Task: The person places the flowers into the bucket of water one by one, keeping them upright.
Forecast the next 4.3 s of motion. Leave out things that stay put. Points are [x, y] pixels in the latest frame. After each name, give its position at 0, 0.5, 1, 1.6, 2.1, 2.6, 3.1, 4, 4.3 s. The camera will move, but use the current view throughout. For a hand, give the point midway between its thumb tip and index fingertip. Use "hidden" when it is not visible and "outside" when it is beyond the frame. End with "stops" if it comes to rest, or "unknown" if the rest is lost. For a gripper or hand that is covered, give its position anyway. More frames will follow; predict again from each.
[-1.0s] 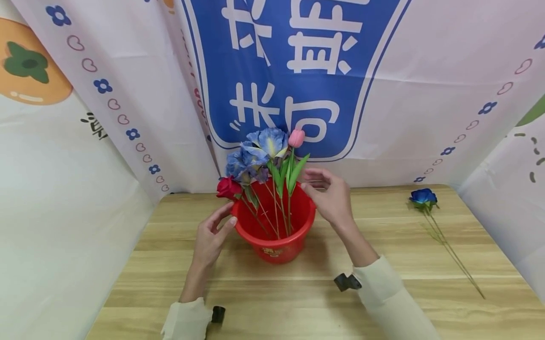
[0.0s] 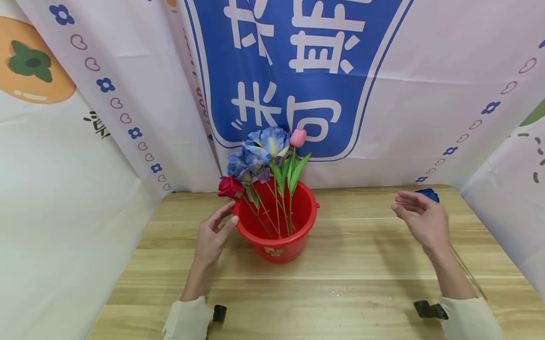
dark blue rose: [427, 195] [427, 195] [427, 195] [426, 199] [425, 201] [416, 198] [411, 180] [382, 149] [370, 143]
right hand: [387, 199] [421, 210] [442, 220] [436, 229] [426, 232] [414, 231] [405, 215] [372, 189] [360, 185]

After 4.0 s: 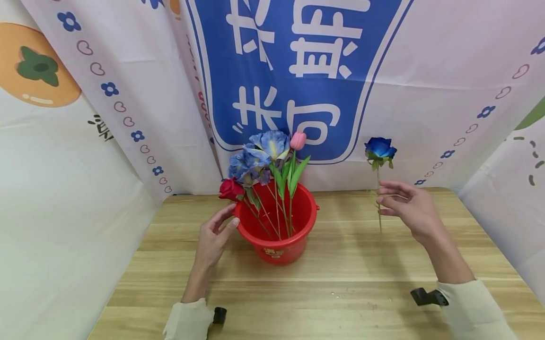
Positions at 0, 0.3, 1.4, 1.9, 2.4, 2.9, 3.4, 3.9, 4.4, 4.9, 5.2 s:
dark blue rose: [380, 151] [368, 145] [333, 131] [315, 113] [293, 105] [282, 134] [269, 148] [254, 156] [238, 164] [245, 164] [233, 163]
right hand: [370, 191] [358, 187] [323, 177] [304, 163] [283, 155] [275, 177] [267, 187] [258, 194] [247, 201] [250, 201] [241, 199]

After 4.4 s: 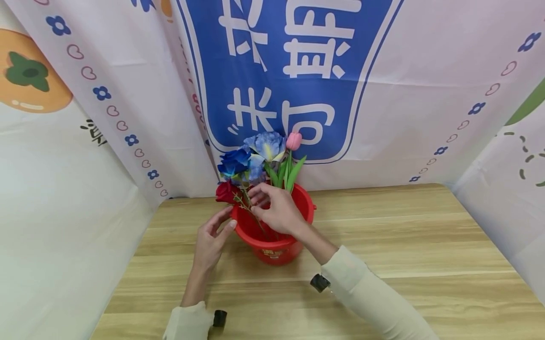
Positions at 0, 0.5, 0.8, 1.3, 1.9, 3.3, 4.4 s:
dark blue rose: [234, 165] [241, 166] [229, 164] [229, 176] stops
right hand: [244, 202] [247, 203] [238, 201] [238, 209] [239, 212] [251, 203] [349, 208]

